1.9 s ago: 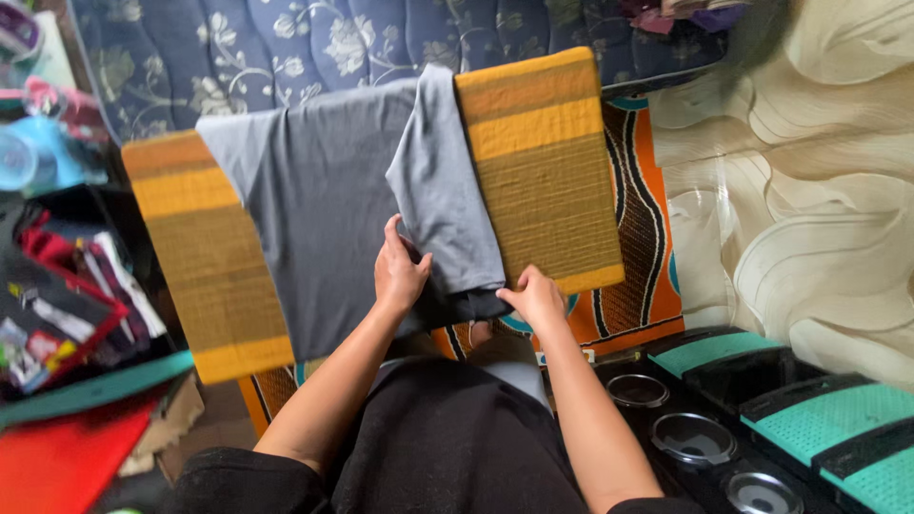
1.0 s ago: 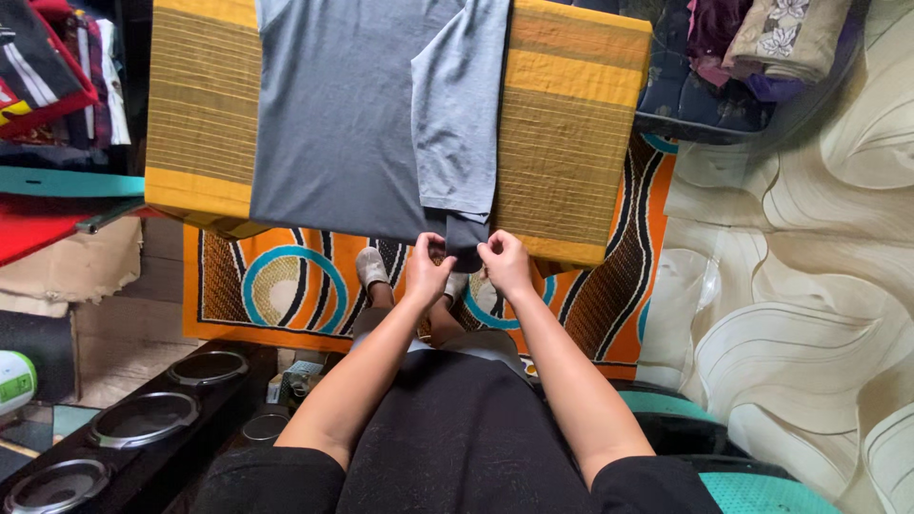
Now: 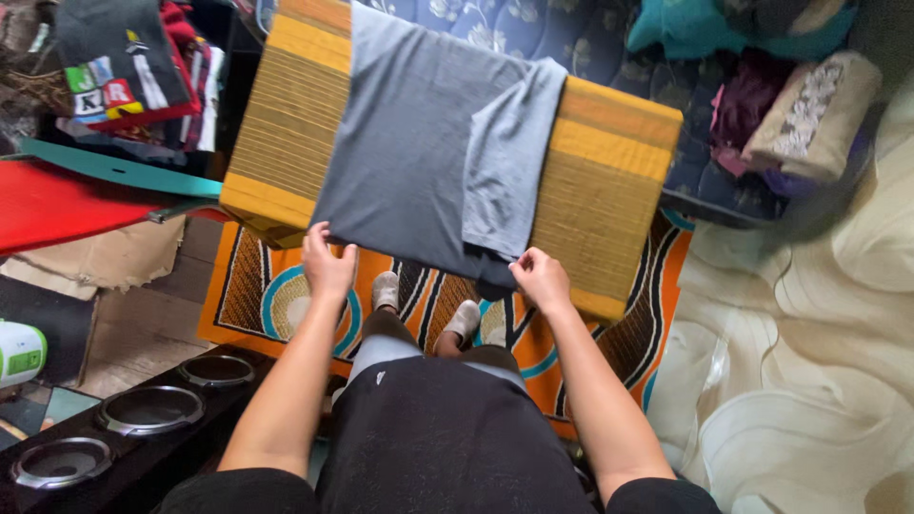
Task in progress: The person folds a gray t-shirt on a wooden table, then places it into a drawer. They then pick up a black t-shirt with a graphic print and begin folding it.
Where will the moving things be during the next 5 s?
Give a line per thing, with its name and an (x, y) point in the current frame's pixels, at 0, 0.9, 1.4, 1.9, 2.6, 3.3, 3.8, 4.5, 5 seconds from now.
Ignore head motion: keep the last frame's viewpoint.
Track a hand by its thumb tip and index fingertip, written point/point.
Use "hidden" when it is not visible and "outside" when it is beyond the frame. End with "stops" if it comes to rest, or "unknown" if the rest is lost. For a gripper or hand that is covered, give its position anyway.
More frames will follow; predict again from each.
gray two-tone t-shirt: (431, 150) (432, 135) (438, 138) (428, 112) (447, 128) (443, 120) (415, 77) (407, 67) (398, 49)
left hand: (351, 244)/(327, 224) outside (386, 12)/outside (397, 1)/outside (408, 29)/(387, 40) outside outside outside outside
right hand: (510, 265)/(521, 266) (398, 104)/(444, 55) (399, 92)/(436, 53) (415, 23)/(434, 11) (400, 63)/(390, 36) (403, 59)/(400, 38) outside outside outside

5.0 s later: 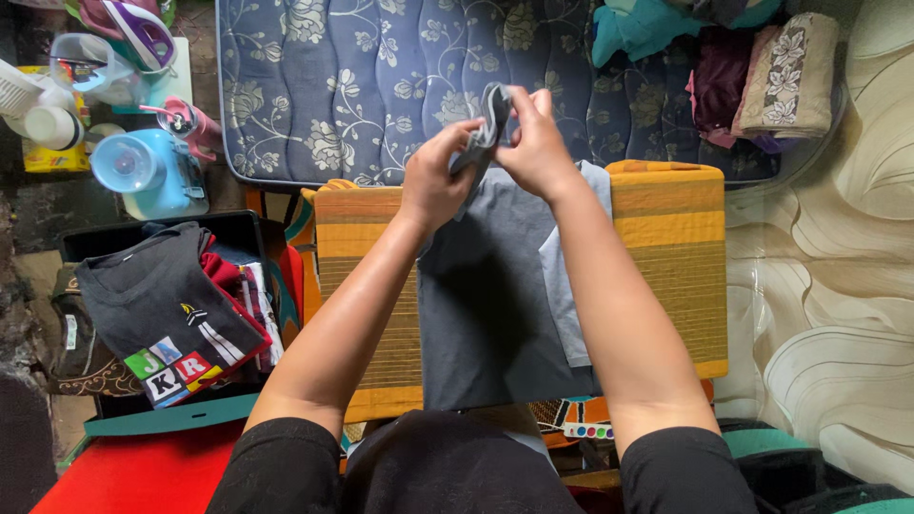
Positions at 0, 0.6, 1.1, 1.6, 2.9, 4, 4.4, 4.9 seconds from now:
gray two-tone t-shirt: (503, 274) (514, 296) (526, 308) (536, 312) (553, 304) (555, 295) (559, 293) (572, 292)
left hand: (475, 157)/(472, 138) (494, 205)/(505, 167) (450, 386)/(413, 385) (459, 396)/(443, 395) (542, 418)/(539, 414) (547, 434)/(545, 411) (550, 434)/(547, 410) (467, 312)/(484, 298)
right hand: (490, 141)/(503, 102) (505, 130)/(511, 121) (531, 117)/(528, 88) (548, 98)/(541, 73) (621, 46)/(618, 18) (650, 16)/(664, 2) (670, 7)/outside (561, 357)/(536, 360)

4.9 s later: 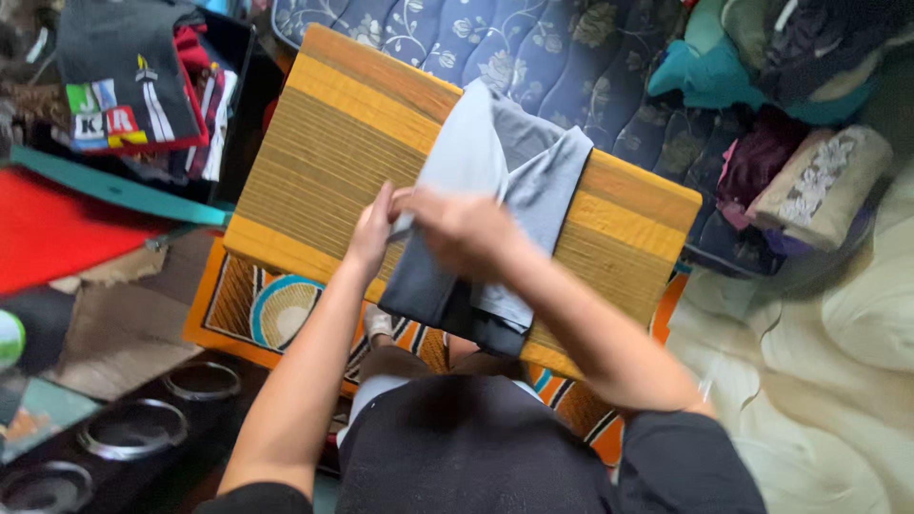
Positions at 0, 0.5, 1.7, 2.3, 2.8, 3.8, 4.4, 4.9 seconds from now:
gray two-tone t-shirt: (488, 200) (492, 208) (517, 205) (498, 205) (492, 210) (492, 211) (489, 216) (487, 221)
left hand: (390, 189)/(416, 195) (462, 174)/(446, 152) (507, 113)/(494, 94) (479, 108)/(498, 71) (465, 133)/(459, 90) (426, 247)/(411, 244) (415, 266)/(394, 252) (410, 290)/(390, 279)
right hand: (433, 223)/(404, 206) (420, 274)/(406, 251) (522, 251)/(503, 231) (432, 295)/(425, 277) (419, 302)/(416, 293) (457, 272)/(467, 282) (453, 293)/(463, 298) (503, 325)/(527, 322)

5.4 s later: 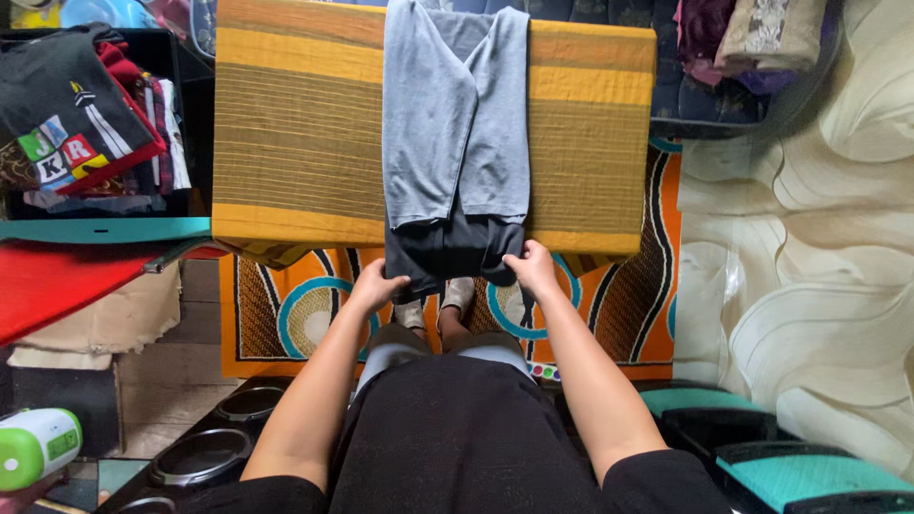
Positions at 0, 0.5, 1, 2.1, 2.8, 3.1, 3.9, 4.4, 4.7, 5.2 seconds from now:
gray two-tone t-shirt: (456, 146) (457, 150) (451, 156) (460, 89) (455, 99) (457, 98) (457, 105) (456, 52) (459, 63) (452, 118)
left hand: (405, 278)/(398, 268) (397, 292)/(399, 286) (374, 284)/(389, 259) (391, 83)/(399, 83) (388, 72)/(392, 75) (399, 74)/(384, 64) (415, 14)/outside outside (378, 42)/(395, 6) (395, 182)/(402, 161)
right hand: (504, 257)/(514, 251) (506, 285)/(513, 274) (537, 289)/(528, 253) (536, 95)/(530, 93) (520, 77)/(519, 75) (520, 77)/(528, 73) (500, 26)/(514, 13) outside (545, 34)/(518, 8) (506, 179)/(500, 151)

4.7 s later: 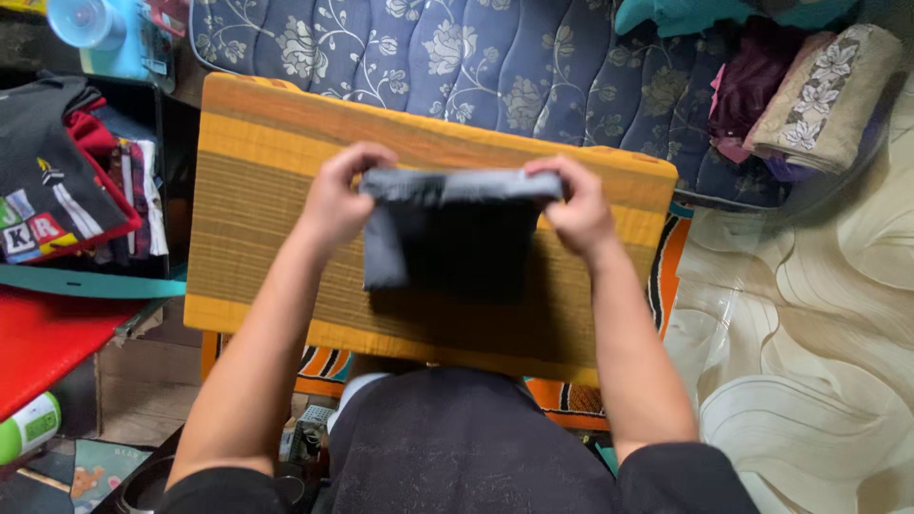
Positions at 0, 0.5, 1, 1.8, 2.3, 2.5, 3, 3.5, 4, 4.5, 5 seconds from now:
gray two-tone t-shirt: (454, 228) (445, 252) (448, 250) (452, 248) (448, 248) (454, 246) (392, 254) (426, 235) (435, 239) (473, 210) (469, 224)
left hand: (368, 195)/(391, 164) (377, 307)/(387, 290) (395, 195)/(371, 189) (395, 193)/(387, 197) (404, 198)/(381, 172) (394, 213)/(389, 207) (338, 277)/(321, 258) (382, 192)/(365, 161) (363, 230)/(357, 226) (399, 240)/(389, 229) (413, 194)/(387, 175)
right hand: (554, 207)/(529, 175) (493, 324)/(490, 299) (512, 223)/(527, 223) (532, 212)/(532, 221) (509, 220)/(539, 205) (513, 210)/(528, 195) (386, 200)/(397, 161) (416, 302)/(422, 297) (490, 261)/(491, 244) (539, 239)/(548, 221) (530, 209)/(552, 191)

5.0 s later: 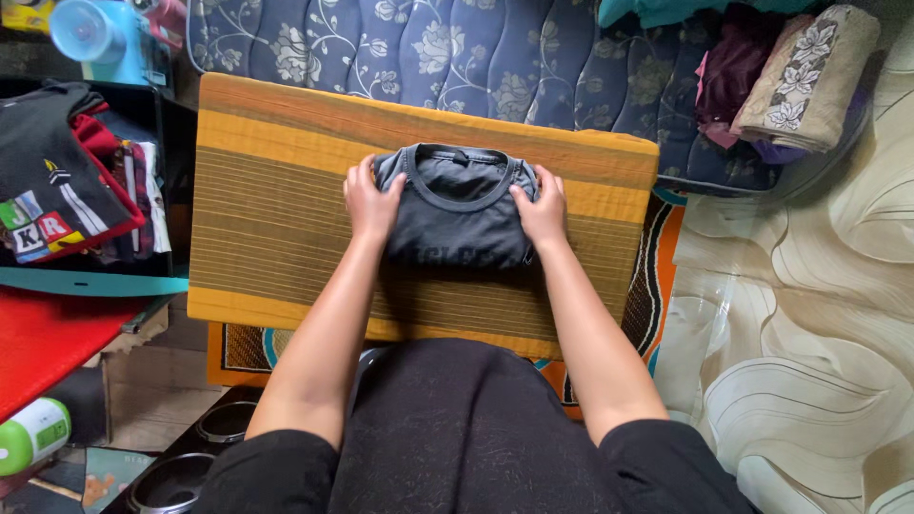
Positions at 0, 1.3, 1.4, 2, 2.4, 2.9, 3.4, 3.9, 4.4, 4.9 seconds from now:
left hand: (400, 179)/(374, 162) (389, 237)/(372, 239) (393, 242)/(377, 240) (381, 228)/(375, 233) (382, 235)/(373, 240) (428, 244)/(407, 196) (432, 199)/(401, 149) (414, 187)/(374, 144) (399, 233)/(381, 233) (400, 216)/(390, 203)
right hand: (514, 189)/(536, 170) (516, 248)/(533, 246) (512, 253)/(527, 250) (525, 244)/(532, 248) (526, 246)/(535, 243) (492, 243)/(516, 206) (475, 212)/(501, 167) (488, 199)/(513, 158) (509, 237)/(533, 229) (539, 224)/(536, 219)

